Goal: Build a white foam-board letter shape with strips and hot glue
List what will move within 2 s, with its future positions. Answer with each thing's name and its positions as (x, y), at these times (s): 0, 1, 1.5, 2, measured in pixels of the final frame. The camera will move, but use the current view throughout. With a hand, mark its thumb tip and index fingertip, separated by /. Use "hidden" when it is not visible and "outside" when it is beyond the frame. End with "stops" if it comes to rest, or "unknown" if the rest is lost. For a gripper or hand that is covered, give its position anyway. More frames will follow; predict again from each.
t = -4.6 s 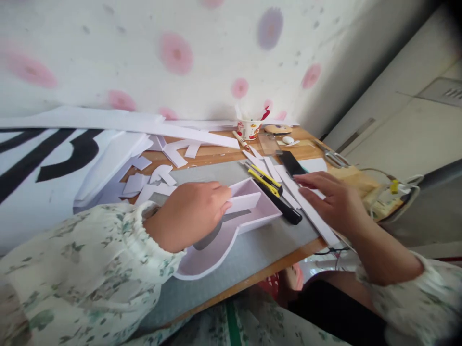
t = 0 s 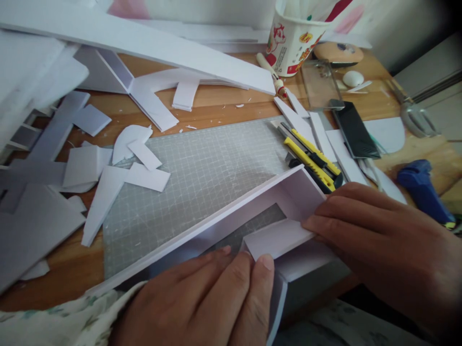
left hand: (278, 326)/(269, 275) (264, 308)/(260, 272) (237, 277)/(262, 250) (234, 267)/(263, 243)
right hand: (324, 234)/(305, 236) (316, 232)/(309, 241) (314, 225)/(321, 246) (308, 227)/(301, 230)

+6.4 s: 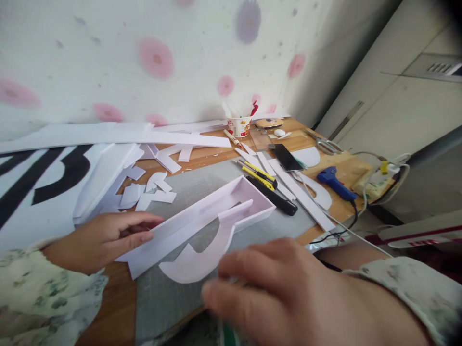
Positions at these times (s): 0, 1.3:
white foam-board letter shape: (206, 229) (219, 224)
left hand: (151, 233)/(162, 223) (184, 260)/(185, 256)
right hand: (231, 299)/(212, 282) (251, 208)/(242, 201)

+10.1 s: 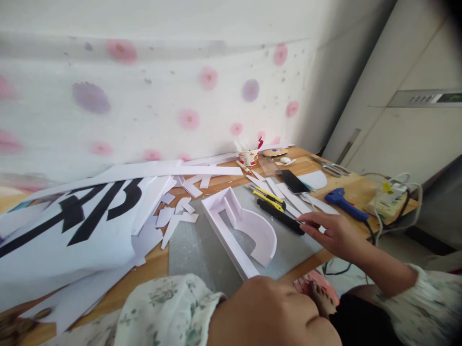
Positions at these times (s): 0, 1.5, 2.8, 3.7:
left hand: (324, 338)/outside (205, 216)/(200, 228) (188, 239)/(195, 242) (191, 242)/(204, 239)
right hand: (302, 225)/(296, 223) outside (271, 223)/(271, 225) (271, 216)/(274, 221)

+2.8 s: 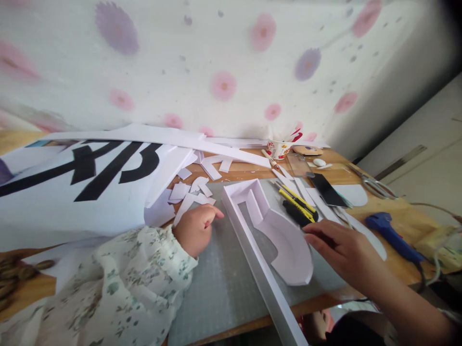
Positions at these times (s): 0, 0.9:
right hand: (308, 236)/(302, 235) (305, 226)/(304, 231)

